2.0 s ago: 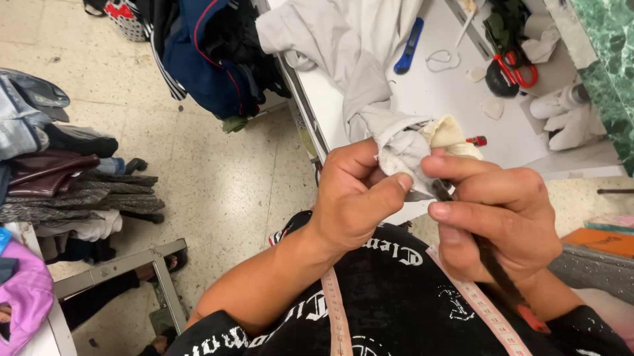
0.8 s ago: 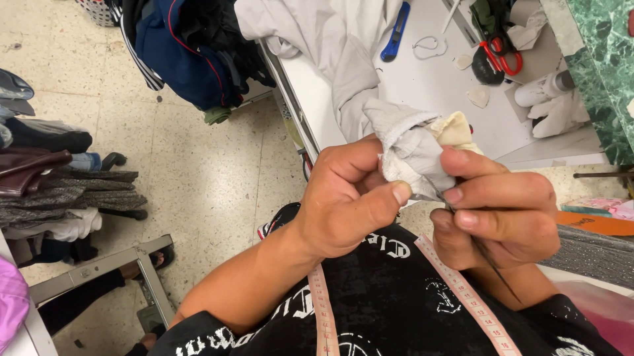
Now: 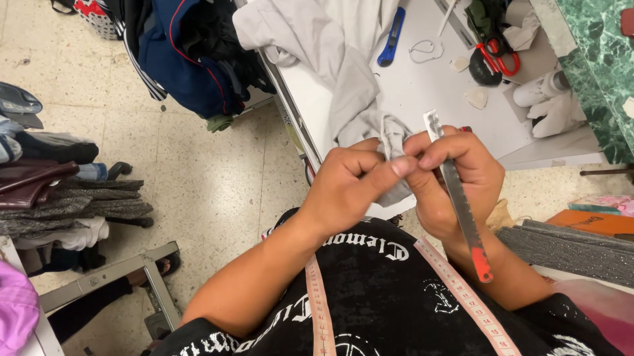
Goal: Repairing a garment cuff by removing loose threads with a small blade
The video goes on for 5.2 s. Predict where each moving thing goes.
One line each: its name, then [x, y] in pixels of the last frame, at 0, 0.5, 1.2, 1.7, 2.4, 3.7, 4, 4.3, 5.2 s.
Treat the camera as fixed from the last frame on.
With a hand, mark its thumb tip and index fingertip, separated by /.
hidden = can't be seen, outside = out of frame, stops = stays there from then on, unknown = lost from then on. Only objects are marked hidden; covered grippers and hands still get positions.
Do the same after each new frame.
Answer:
thin metal blade with red end: [459, 198] [463, 191] [459, 241] [466, 240] [471, 250] [472, 248] [498, 250] [478, 252] [469, 195]
left hand: [407, 165]/[378, 199] [384, 167]/[393, 166] [388, 184]/[392, 167] [392, 191]/[395, 183] [391, 195]/[410, 166] [390, 201]/[405, 181] [389, 202]/[406, 183] [387, 204]/[401, 187] [383, 197]/[372, 203]
right hand: [398, 158]/[426, 166] [407, 151]/[431, 154] [423, 208]/[444, 199] [419, 207]/[438, 203] [432, 221]/[453, 218] [441, 226]/[459, 223] [473, 231]/[494, 224] [446, 230]/[469, 226] [387, 181]/[416, 170]

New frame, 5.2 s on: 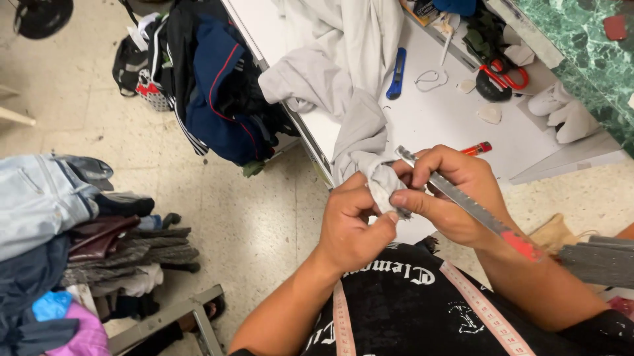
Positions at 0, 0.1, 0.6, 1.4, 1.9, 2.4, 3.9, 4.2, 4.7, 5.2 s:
light grey garment: [362, 117] [363, 114] [359, 115] [343, 127] [340, 132] [345, 132] [343, 133] [342, 132] [349, 125] [357, 120]
thin metal blade with red end: [470, 205] [475, 207] [465, 205] [455, 266] [491, 296] [479, 260] [471, 261] [467, 262] [496, 221] [484, 214]
left hand: [393, 215]/[384, 221] [397, 212]/[385, 222] [361, 198]/[367, 217] [373, 199]/[356, 214] [395, 196]/[370, 216] [402, 209]/[384, 225] [399, 225]/[385, 237] [398, 227]/[388, 238] [381, 206]/[366, 224] [389, 193]/[399, 196]
right hand: [394, 201]/[418, 187] [394, 197]/[422, 191] [393, 186]/[418, 190] [420, 244]/[423, 223] [473, 290]/[490, 285] [445, 235]/[481, 230] [450, 245]/[483, 246] [447, 239]/[468, 240] [481, 216]/[471, 179] [403, 189]/[430, 187]

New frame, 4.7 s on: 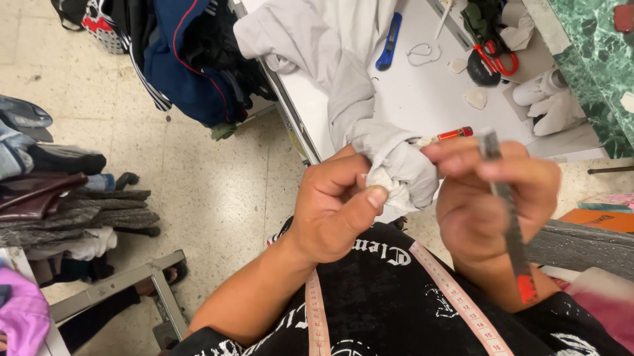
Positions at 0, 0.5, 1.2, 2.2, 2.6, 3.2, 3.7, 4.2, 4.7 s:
light grey garment: [352, 89] [356, 86] [344, 92] [349, 84] [351, 85] [357, 83] [363, 82] [361, 83] [352, 81]
thin metal blade with red end: [508, 218] [484, 206] [470, 201] [486, 235] [500, 243] [522, 242] [465, 187] [449, 201] [443, 245]
left hand: [382, 191]/[358, 208] [382, 173]/[391, 177] [379, 174]/[383, 180] [411, 178]/[402, 183] [407, 187]/[399, 190] [402, 196]/[371, 198] [396, 160]/[362, 189] [364, 180]/[368, 198] [355, 175]/[370, 165]
right hand: [491, 210]/[486, 168] [398, 170]/[429, 171] [404, 151]/[434, 159] [445, 200]/[471, 198] [466, 215]/[495, 212] [524, 239]/[531, 211] [395, 154]/[417, 159] [388, 164]/[408, 169] [398, 212]/[394, 204]

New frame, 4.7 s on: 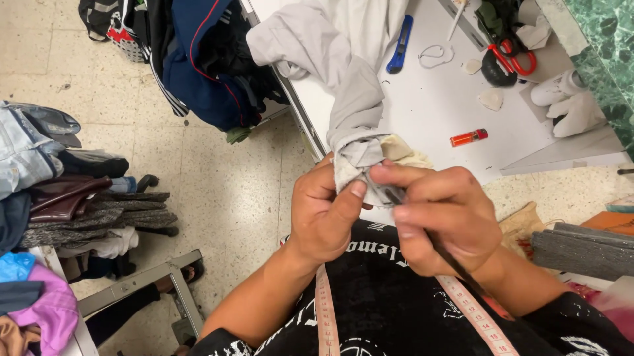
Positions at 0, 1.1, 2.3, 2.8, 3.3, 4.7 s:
thin metal blade with red end: [448, 255] [466, 260] [458, 215] [518, 309] [470, 255] [500, 258]
left hand: [361, 185]/[376, 174] [384, 215]/[392, 228] [385, 191]/[383, 211] [389, 183]/[401, 170] [390, 192]/[404, 168] [385, 217]/[408, 198]
right hand: [404, 221]/[399, 213] [419, 232]/[445, 226] [393, 180]/[423, 193] [490, 316]/[455, 290] [434, 219]/[468, 216] [465, 227]/[487, 226]

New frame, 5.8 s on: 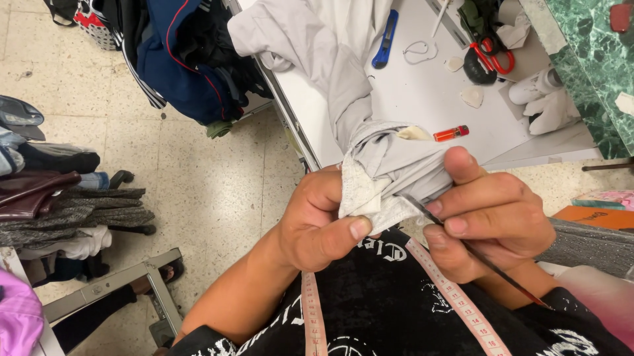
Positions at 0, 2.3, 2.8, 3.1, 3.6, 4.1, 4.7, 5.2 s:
light grey garment: [349, 87] [227, 64] [240, 70] [253, 77] [332, 74] [344, 73] [336, 70] [326, 71]
thin metal blade with red end: [475, 253] hidden hidden hidden [432, 156] [452, 167] [507, 236] [465, 232]
left hand: [365, 223]/[369, 226] [326, 128]/[327, 141] [337, 127]/[344, 127] [349, 147]/[348, 159] [365, 159]/[366, 171] [385, 155]/[374, 177] [380, 150]/[388, 135] [382, 157]/[394, 152]

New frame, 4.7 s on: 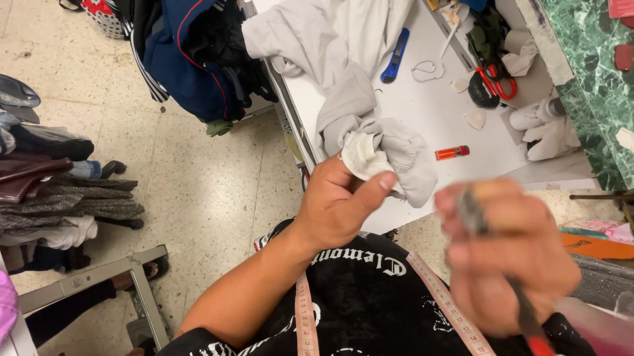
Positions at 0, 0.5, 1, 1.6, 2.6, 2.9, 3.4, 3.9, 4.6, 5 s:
light grey garment: [350, 97] [342, 100] [343, 99] [347, 100] [352, 98] [353, 96] [356, 89] [368, 85] stops
thin metal blade with red end: [513, 282] [471, 273] [474, 259] [490, 265] [490, 266] [483, 267] [463, 200] [452, 175] [440, 187] [449, 191]
left hand: [387, 179]/[396, 164] [391, 189]/[402, 183] [400, 204]/[411, 168] [396, 220]/[416, 197] [383, 249]/[395, 234] [381, 244]/[389, 233] [375, 195]/[381, 184] [399, 214]/[379, 183] [359, 155]/[369, 173] [356, 174]/[369, 186]
right hand: [479, 257]/[453, 254] [441, 233]/[474, 221] [442, 222]/[467, 223] [476, 240]/[506, 237] [468, 242]/[498, 248] [461, 240]/[480, 242] [389, 170]/[416, 165] [409, 126]/[429, 145] [400, 139]/[422, 154] [397, 138]/[427, 153]

